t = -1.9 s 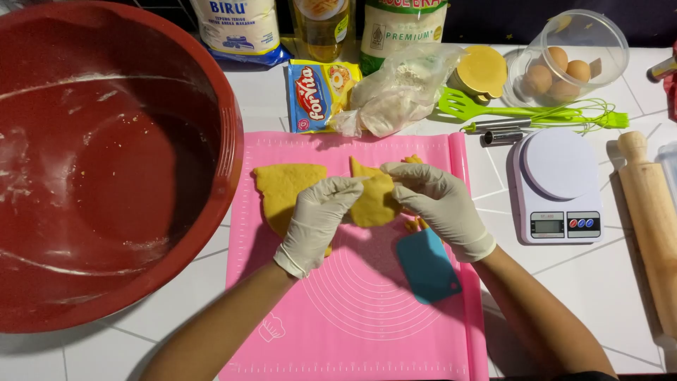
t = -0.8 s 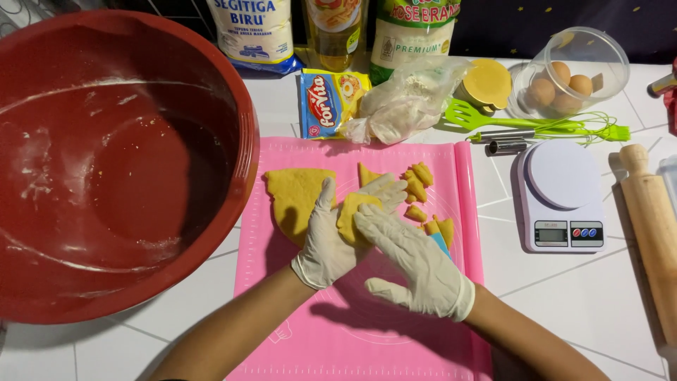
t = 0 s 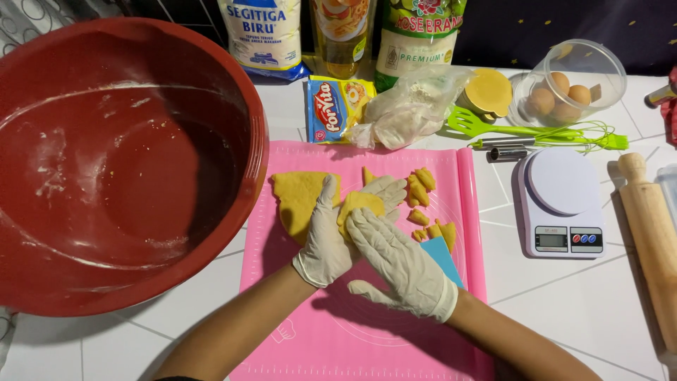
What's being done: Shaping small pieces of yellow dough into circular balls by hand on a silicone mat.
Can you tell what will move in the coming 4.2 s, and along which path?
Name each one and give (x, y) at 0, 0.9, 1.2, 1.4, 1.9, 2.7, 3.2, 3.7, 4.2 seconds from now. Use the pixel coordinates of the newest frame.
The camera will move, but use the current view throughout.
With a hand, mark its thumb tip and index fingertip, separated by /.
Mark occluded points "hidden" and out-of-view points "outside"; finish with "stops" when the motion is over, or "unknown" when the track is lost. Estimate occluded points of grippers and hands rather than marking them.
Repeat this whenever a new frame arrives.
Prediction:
round flattened piece of yellow dough: (360, 215) (361, 213) (373, 206) (384, 195) (389, 209) (388, 210) (391, 211) (389, 206) (388, 200)
left hand: (333, 176)/(392, 179) (368, 198)/(384, 166) (382, 193)/(375, 161) (377, 190)/(373, 181) (383, 202)/(383, 188) (377, 195)/(376, 187) (384, 205)/(382, 198) (384, 200)/(381, 191) (388, 202)/(380, 182)
right hand: (348, 285)/(352, 227) (388, 241)/(385, 203) (367, 209)/(367, 198) (387, 198)/(390, 181) (395, 200)/(395, 192) (385, 208)/(387, 186) (399, 200)/(399, 194) (386, 209)/(389, 191) (386, 206)/(389, 191)

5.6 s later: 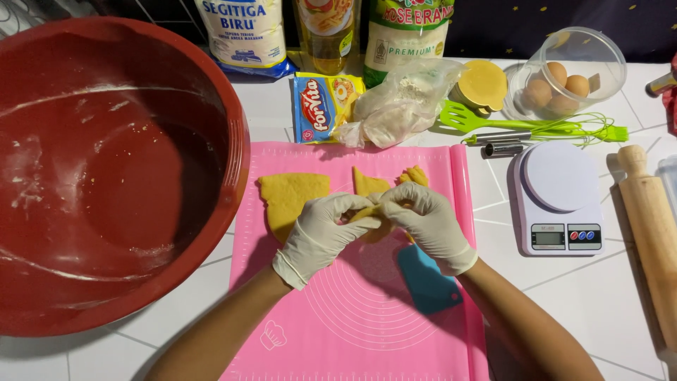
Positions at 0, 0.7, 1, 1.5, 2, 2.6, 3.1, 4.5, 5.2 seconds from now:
round flattened piece of yellow dough: (372, 220) (375, 219) (376, 220) (374, 221) (374, 222) (365, 201) (371, 208) (372, 222) (373, 228)
left hand: (378, 222)/(370, 207) (377, 210)/(373, 193) (376, 205)/(371, 195) (373, 207)/(367, 197) (379, 217)/(375, 207) (355, 184)/(352, 171) (368, 193)/(366, 179) (385, 218)/(380, 205) (384, 220)/(380, 206)
right hand: (372, 210)/(373, 207) (381, 200)/(379, 196) (376, 200)/(376, 198) (378, 200)/(380, 203) (375, 205)/(376, 206) (393, 185)/(390, 175) (379, 197)/(383, 182) (382, 203)/(380, 203) (376, 210)/(387, 214)

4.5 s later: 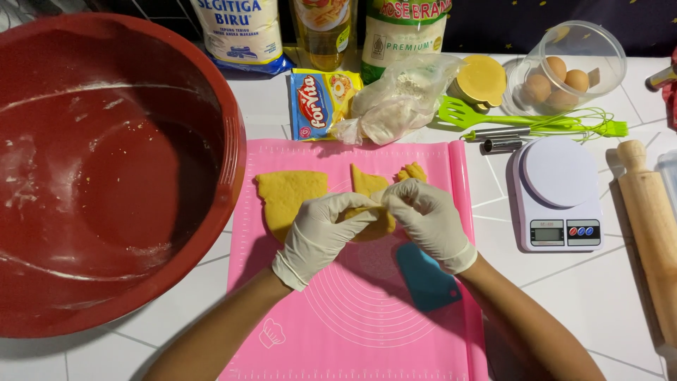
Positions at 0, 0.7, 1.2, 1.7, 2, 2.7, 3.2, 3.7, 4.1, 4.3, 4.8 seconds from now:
round flattened piece of yellow dough: (370, 219) (371, 225) (376, 198) (374, 216) (372, 221) (370, 216) (372, 209) (372, 217) stops
left hand: (383, 215)/(378, 201) (382, 216)/(378, 203) (376, 209)/(371, 188) (381, 207)/(374, 190) (383, 218)/(378, 200) (381, 215)/(377, 202) (371, 199)/(367, 189) (387, 217)/(379, 201) (384, 219)/(378, 207) stops
right hand: (380, 200)/(378, 199) (374, 207)/(385, 211) (394, 186)/(395, 187) (381, 203)/(384, 199) (380, 201)/(382, 204) (380, 201)/(384, 200) (376, 203)/(376, 189) (378, 206)/(382, 208) (377, 197)/(374, 197) (371, 203)/(372, 203) (377, 194)/(373, 195)

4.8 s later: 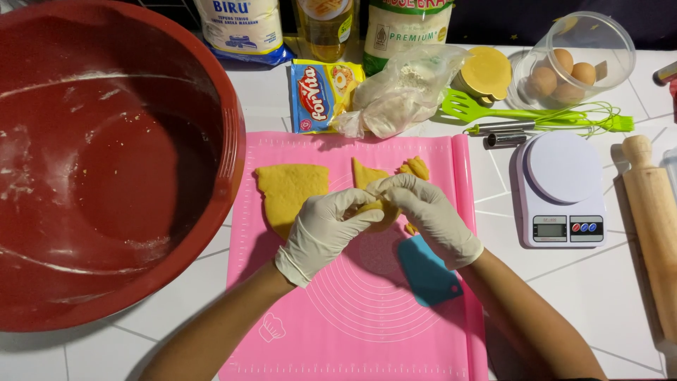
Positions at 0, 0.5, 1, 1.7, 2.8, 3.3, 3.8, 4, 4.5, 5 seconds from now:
round flattened piece of yellow dough: (377, 213) (373, 203) (373, 204) (375, 209) (378, 196) (379, 206) (376, 206) (376, 207) (367, 226) (349, 214)
left hand: (383, 214)/(376, 205) (370, 188)/(366, 166) (372, 191)/(370, 171) (380, 192)/(379, 173) (388, 209)/(382, 189) (388, 209)/(384, 193) (378, 195)/(375, 186) (381, 195)/(376, 185) (333, 170)/(388, 182) (314, 173)/(377, 167)
right hand: (379, 190)/(375, 190) (394, 185)/(390, 180) (395, 186)/(395, 187) (390, 191)/(391, 186) (378, 197)/(385, 164) (384, 189)/(385, 183) (377, 192)/(379, 177) (374, 194)/(376, 178) (371, 213)/(371, 195) (336, 304)/(345, 219)

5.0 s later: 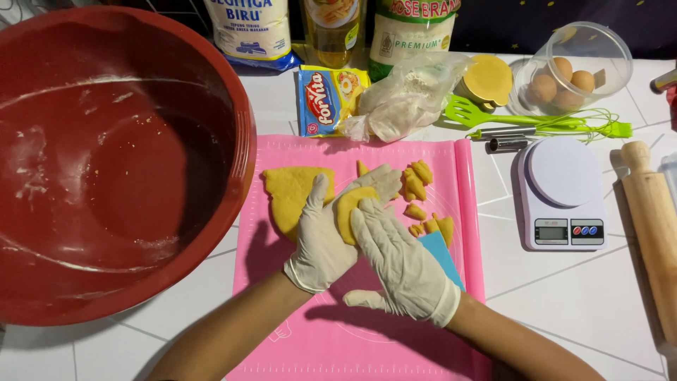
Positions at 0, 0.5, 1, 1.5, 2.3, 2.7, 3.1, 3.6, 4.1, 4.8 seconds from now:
round flattened piece of yellow dough: (358, 215) (355, 216) (351, 207) (350, 212) (348, 207) (354, 210) (367, 207) (377, 198) (378, 198) (376, 205)
left hand: (325, 174)/(385, 170) (327, 175)/(382, 171) (315, 158)/(370, 157) (329, 162)/(369, 161) (323, 156)/(370, 151) (348, 177)/(374, 162) (379, 184)/(373, 158) (373, 187)/(371, 174) (392, 196)/(391, 177) (387, 197)/(385, 180)
right hand: (343, 302)/(354, 220) (338, 304)/(339, 218) (337, 305)/(343, 223) (332, 292)/(330, 224) (354, 285)/(358, 219) (351, 261)/(360, 201) (375, 211)/(371, 208) (389, 194)/(391, 178) (403, 182)/(394, 188) (386, 190)/(390, 170)

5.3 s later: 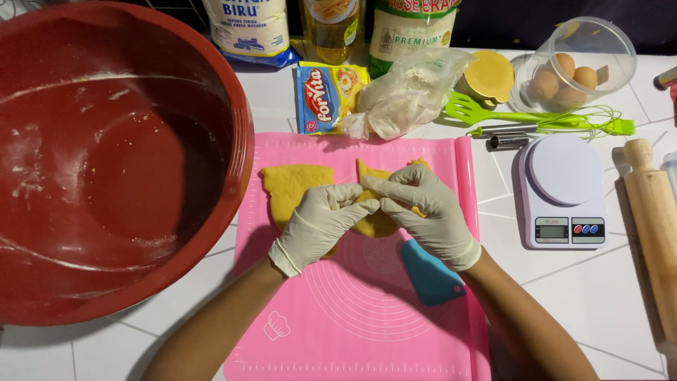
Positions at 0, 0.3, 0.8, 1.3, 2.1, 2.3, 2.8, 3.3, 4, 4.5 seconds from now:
round flattened piece of yellow dough: (376, 213) (375, 215) (375, 210) (375, 201) (383, 213) (375, 204) (380, 207) (376, 191) (349, 216) (346, 211)
left hand: (386, 202)/(388, 195) (378, 204)/(381, 197) (373, 185)/(378, 183) (381, 175)/(381, 172) (388, 203)/(384, 191) (377, 190)/(377, 183) (384, 198)/(383, 187) (375, 183)/(372, 171) (307, 164)/(381, 164) (322, 167)/(384, 166)
right hand: (381, 200)/(378, 178) (366, 207)/(361, 177) (389, 190)/(383, 172) (385, 197)/(388, 178) (382, 197)/(381, 186) (387, 192)/(386, 177) (389, 189)/(389, 184) (384, 194)/(393, 184) (338, 277)/(347, 206) (332, 286)/(331, 231)

